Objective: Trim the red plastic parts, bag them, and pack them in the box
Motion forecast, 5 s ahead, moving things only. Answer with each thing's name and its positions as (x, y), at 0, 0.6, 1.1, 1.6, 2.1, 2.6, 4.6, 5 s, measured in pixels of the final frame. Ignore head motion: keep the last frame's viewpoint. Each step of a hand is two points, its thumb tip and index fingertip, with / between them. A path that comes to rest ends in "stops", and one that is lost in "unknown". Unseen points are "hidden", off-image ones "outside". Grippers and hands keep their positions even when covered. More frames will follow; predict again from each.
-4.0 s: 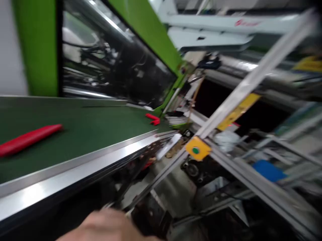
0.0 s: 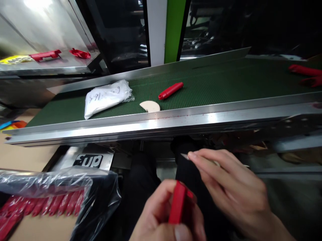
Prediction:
red plastic handle shell: (179, 209) (169, 217) (169, 219) (165, 222) (152, 178) (150, 176) (79, 174) (108, 174)
cream-handled trimming knife: (214, 162) (207, 169) (205, 167) (198, 165) (187, 210) (188, 201) (200, 100) (200, 100)
small clear plastic bag: hidden hidden hidden hidden hidden hidden (107, 112) (121, 171)
left hand: (188, 220)/(187, 196) (165, 188)/(192, 197) (169, 193)/(192, 207) (164, 187)/(187, 199) (144, 152)/(156, 144) (141, 149)/(153, 142) (88, 157)/(90, 159) (121, 162)/(114, 161)
right hand: (206, 172)/(191, 159) (204, 184)/(187, 178) (207, 181)/(186, 177) (209, 178)/(196, 167) (186, 218)/(166, 218) (191, 207)/(169, 208) (93, 106)/(102, 112) (111, 159)/(117, 162)

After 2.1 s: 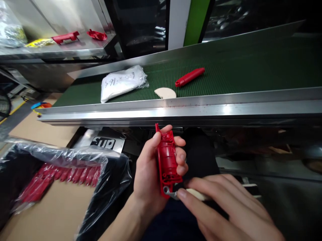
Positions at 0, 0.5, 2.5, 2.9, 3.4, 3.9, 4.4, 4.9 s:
red plastic handle shell: (168, 161) (166, 158) (98, 149) (123, 153) (134, 156) (149, 150) (156, 144) (157, 147)
cream-handled trimming knife: (201, 195) (202, 188) (224, 87) stops
small clear plastic bag: hidden hidden (124, 93) (135, 151) (147, 151) (153, 153) (158, 157) (159, 156)
left hand: (160, 135)/(173, 128) (158, 132)/(170, 127) (107, 134)/(108, 137) (136, 143)/(129, 143) (146, 147)/(139, 144) (152, 154)/(146, 137) (147, 153)/(141, 139) (145, 155)/(139, 137)
right hand: (203, 202)/(181, 199) (207, 193)/(185, 189) (110, 87)/(119, 94) (126, 139)/(132, 144) (146, 148)/(146, 140) (154, 149)/(149, 141) (171, 136)/(169, 140) (175, 147)/(173, 149)

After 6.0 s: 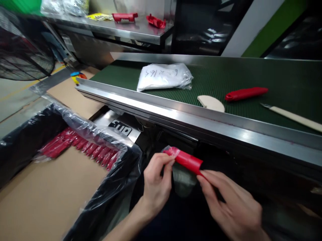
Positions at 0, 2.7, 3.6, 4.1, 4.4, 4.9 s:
red plastic handle shell: (246, 94) (191, 109) (168, 141) (158, 155) (168, 165) (214, 182)
cream-handled trimming knife: (294, 117) (245, 135) (281, 126) (304, 121) stops
small clear plastic bag: hidden hidden (177, 77) (172, 168) (188, 175) (191, 182)
left hand: (171, 163)/(176, 161) (139, 132)/(141, 109) unknown
right hand: (203, 180)/(201, 177) (223, 122)/(215, 119) (170, 71)/(174, 73) (172, 150)/(168, 156) (197, 159)/(192, 153) (253, 220)/(249, 210)

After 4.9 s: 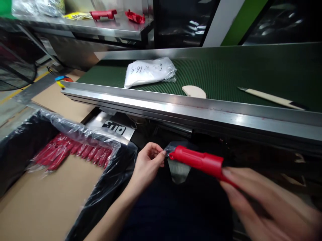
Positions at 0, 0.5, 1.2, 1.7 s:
red plastic handle shell: (199, 161) (180, 176) (188, 164) (176, 166)
left hand: (167, 151)/(163, 153) (168, 150)/(168, 153) (168, 148)/(168, 152) (165, 155)/(166, 160)
right hand: (228, 184)/(222, 175) (206, 194)/(189, 189) (213, 191)/(199, 186) (196, 184)/(183, 178)

